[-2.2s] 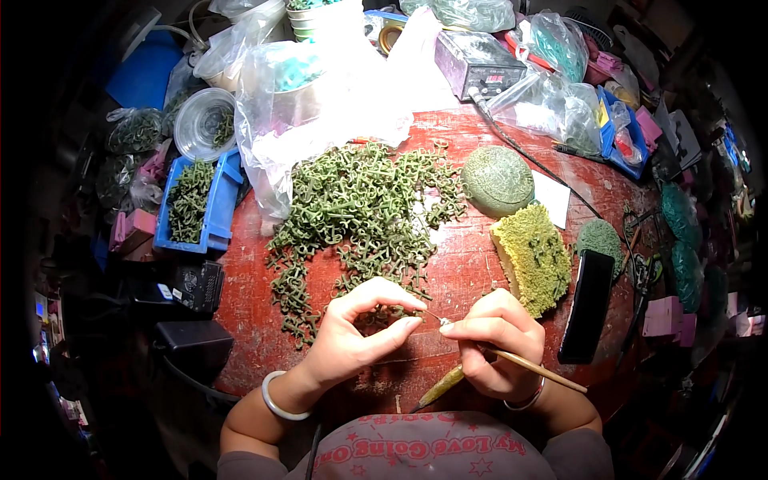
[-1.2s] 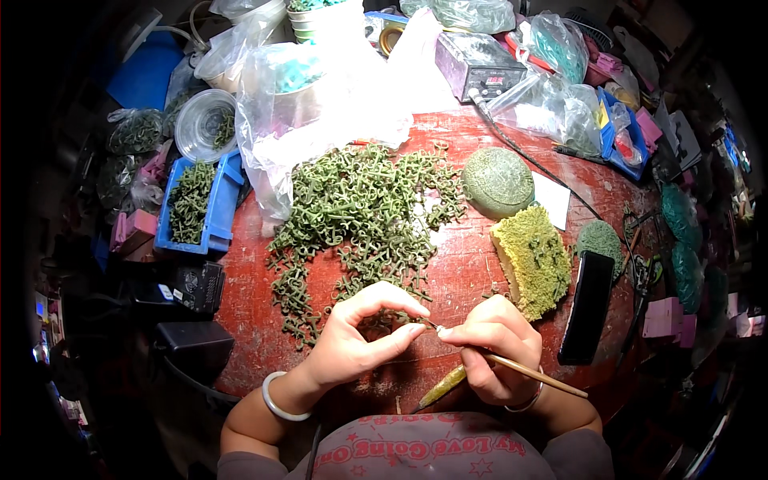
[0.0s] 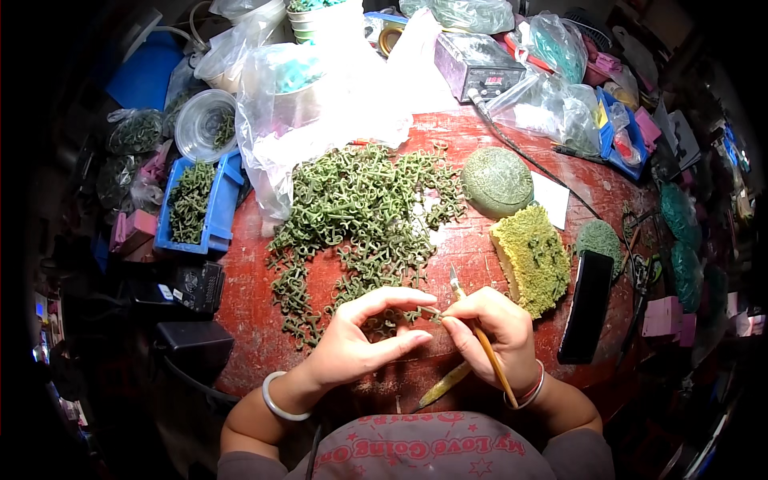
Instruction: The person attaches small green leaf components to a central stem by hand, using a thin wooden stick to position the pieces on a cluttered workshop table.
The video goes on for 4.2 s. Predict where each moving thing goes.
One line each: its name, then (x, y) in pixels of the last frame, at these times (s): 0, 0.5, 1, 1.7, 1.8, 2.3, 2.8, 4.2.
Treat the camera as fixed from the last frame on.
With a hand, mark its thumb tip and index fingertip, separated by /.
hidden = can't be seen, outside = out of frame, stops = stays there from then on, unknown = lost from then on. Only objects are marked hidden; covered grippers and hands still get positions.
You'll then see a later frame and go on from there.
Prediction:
thin wooden-handled craft knife: (485, 342) (477, 342) (452, 312) (477, 328) (480, 328) (490, 340) (489, 336) (512, 350)
bunch of small green plastic stems: (386, 323) (386, 323) (364, 319) (362, 311) (362, 311) (364, 312) (386, 323) (382, 327)
left hand: (422, 337)/(429, 305) (415, 325)/(427, 311) (362, 288)/(379, 288) (398, 306)/(395, 291) (399, 308)/(397, 292) (399, 306)/(398, 290) (420, 337)/(427, 308) (420, 336)/(425, 319)
right hand: (447, 325)/(451, 317) (444, 327)/(448, 320) (435, 307)/(438, 283) (461, 315)/(462, 303) (462, 316)/(466, 306) (465, 320)/(473, 312) (450, 332)/(456, 322) (451, 346)/(464, 327)

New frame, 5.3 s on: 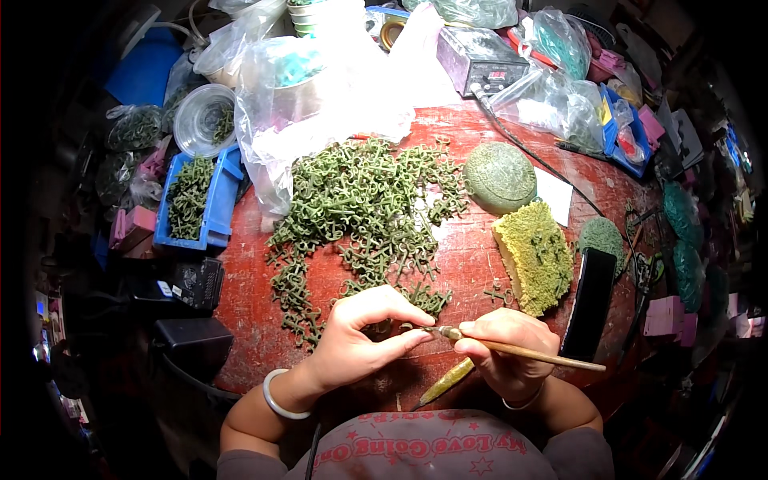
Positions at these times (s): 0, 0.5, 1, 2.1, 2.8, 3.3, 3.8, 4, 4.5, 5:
thin wooden-handled craft knife: (516, 349) (517, 347) (520, 341) (521, 341) (524, 322) (527, 324) (474, 341) (475, 339) (492, 334) (508, 350)
right hand: (452, 347)/(466, 329) (455, 342)/(467, 327) (457, 339)/(470, 328) (458, 342)/(470, 329) (469, 334)/(473, 321) (470, 333)/(473, 320) (442, 330)/(447, 318) (444, 325)/(448, 318) (467, 338)/(457, 299) (462, 334)/(459, 320)

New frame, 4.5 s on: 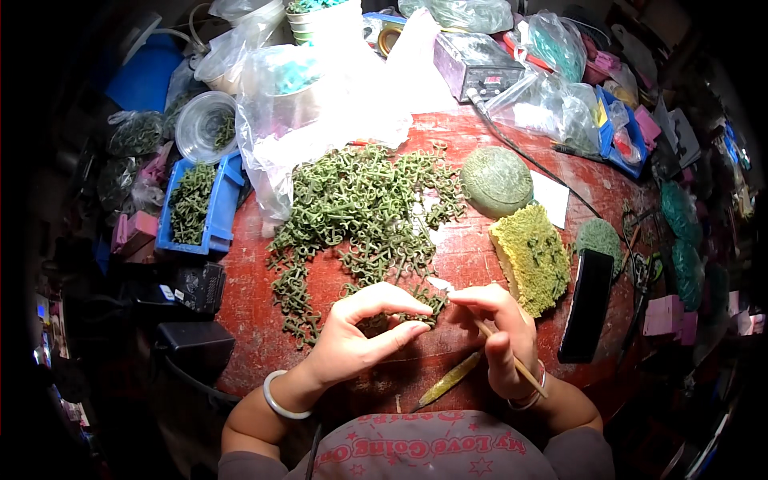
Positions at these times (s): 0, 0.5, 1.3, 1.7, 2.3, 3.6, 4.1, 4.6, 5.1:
thin wooden-handled craft knife: (490, 335) (506, 351) (505, 350) (507, 349) (507, 353) (477, 342) (477, 345) (461, 318) (489, 316)
left hand: (417, 331)/(424, 313) (414, 324)/(419, 308) (414, 324)/(419, 308) (415, 327)/(421, 312) (415, 327)/(419, 313) (422, 339)/(427, 304) (417, 333)/(424, 315) (375, 302)/(385, 298) (403, 320)/(396, 306)
right hand: (465, 339)/(455, 302) (460, 335)/(457, 321) (458, 336)/(456, 323) (459, 339)/(456, 325) (460, 339)/(458, 326) (445, 327)/(449, 313) (444, 327)/(448, 314) (451, 317)/(442, 287) (454, 315)/(460, 293)

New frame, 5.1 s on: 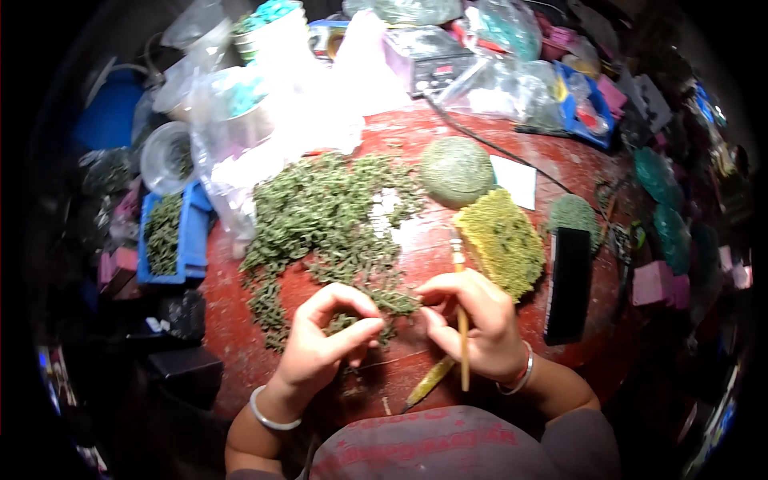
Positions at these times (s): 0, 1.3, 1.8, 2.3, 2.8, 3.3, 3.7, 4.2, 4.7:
thin wooden-handled craft knife: (462, 310) (455, 333) (487, 319) (486, 309) (487, 308) (448, 346) (457, 335) (468, 325) (484, 352)
bunch of small green plastic stems: (343, 326) (353, 324) (356, 329) (356, 330) (356, 330) (360, 326) (364, 329) (357, 331) (353, 326)
left hand: (377, 325)/(368, 311) (386, 324)/(389, 305) (385, 326)/(387, 310) (387, 326)/(388, 308) (386, 326)/(386, 307) (390, 328)/(396, 312) (398, 340)/(400, 302) (391, 332)/(394, 317) (378, 326)/(384, 312)
right hand: (427, 313)/(428, 291) (431, 323)/(419, 301) (431, 321)/(423, 305) (430, 326)/(424, 308) (432, 326)/(423, 313) (416, 331)/(415, 316) (419, 323)/(419, 312) (429, 318)/(419, 300) (427, 334)/(413, 331)

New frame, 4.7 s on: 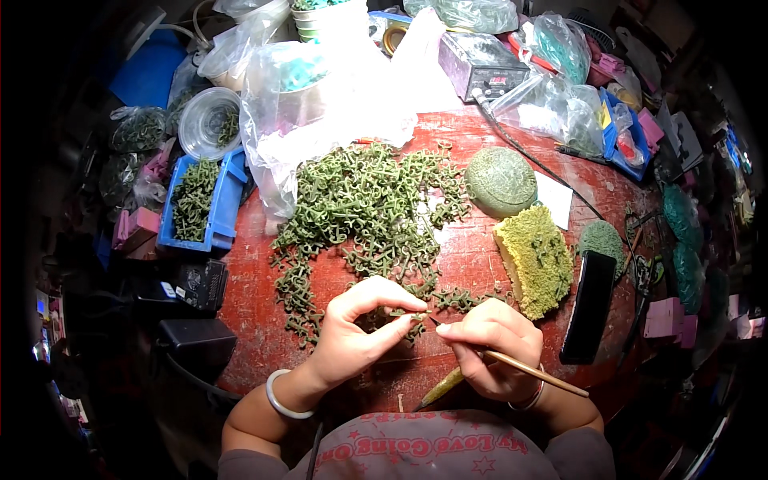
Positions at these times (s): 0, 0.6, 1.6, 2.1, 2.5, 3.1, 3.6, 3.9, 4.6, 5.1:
thin wooden-handled craft knife: (510, 360) (508, 355) (509, 324) (509, 320) (522, 319) (517, 333) (479, 347) (490, 344) (480, 314) (460, 324)
left hand: (407, 321)/(417, 308) (407, 320)/(415, 310) (418, 331)/(424, 310) (420, 339)/(428, 320) (420, 336)/(428, 313) (419, 337)/(427, 315) (423, 336)/(427, 309) (428, 344)/(429, 307) (402, 313)/(401, 306) (416, 324)/(410, 317)
right hand: (456, 336)/(446, 330) (459, 342)/(445, 329) (462, 332)/(447, 324) (466, 335)/(448, 330) (478, 324)/(458, 321) (464, 336)/(449, 330) (440, 330)/(443, 322) (447, 327)/(448, 320) (465, 307)/(470, 285) (455, 319)/(447, 300)

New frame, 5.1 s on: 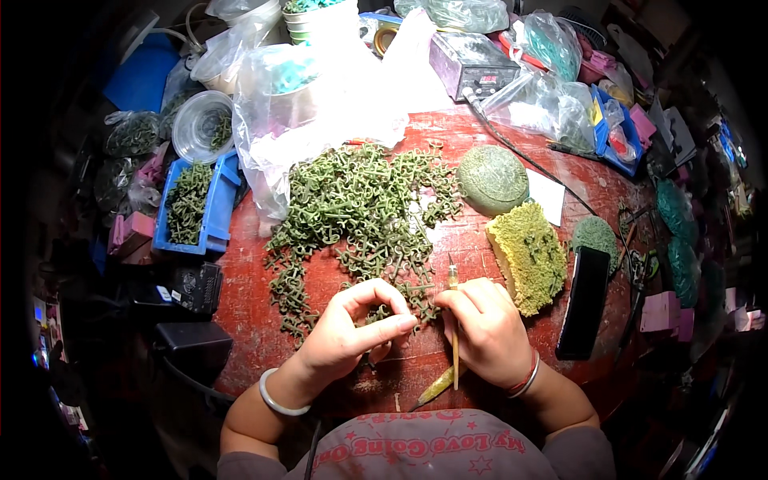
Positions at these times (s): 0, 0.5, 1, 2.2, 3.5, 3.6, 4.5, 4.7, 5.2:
thin wooden-handled craft knife: (455, 322) (470, 318) (459, 323) (483, 323) (510, 343) (512, 341) (510, 343) (514, 337) (522, 324)
left hand: (410, 322)/(404, 315) (412, 321)/(407, 314) (410, 322)/(406, 317) (417, 336)/(420, 317) (409, 318)/(417, 302) (409, 318)/(417, 303) (413, 324)/(421, 308) stops
right hand: (449, 317)/(441, 299) (471, 310)/(462, 294) (462, 318)/(458, 305) (452, 315)/(465, 299) (456, 329)/(456, 313) (455, 338)/(463, 315) (453, 338)/(464, 316) unknown

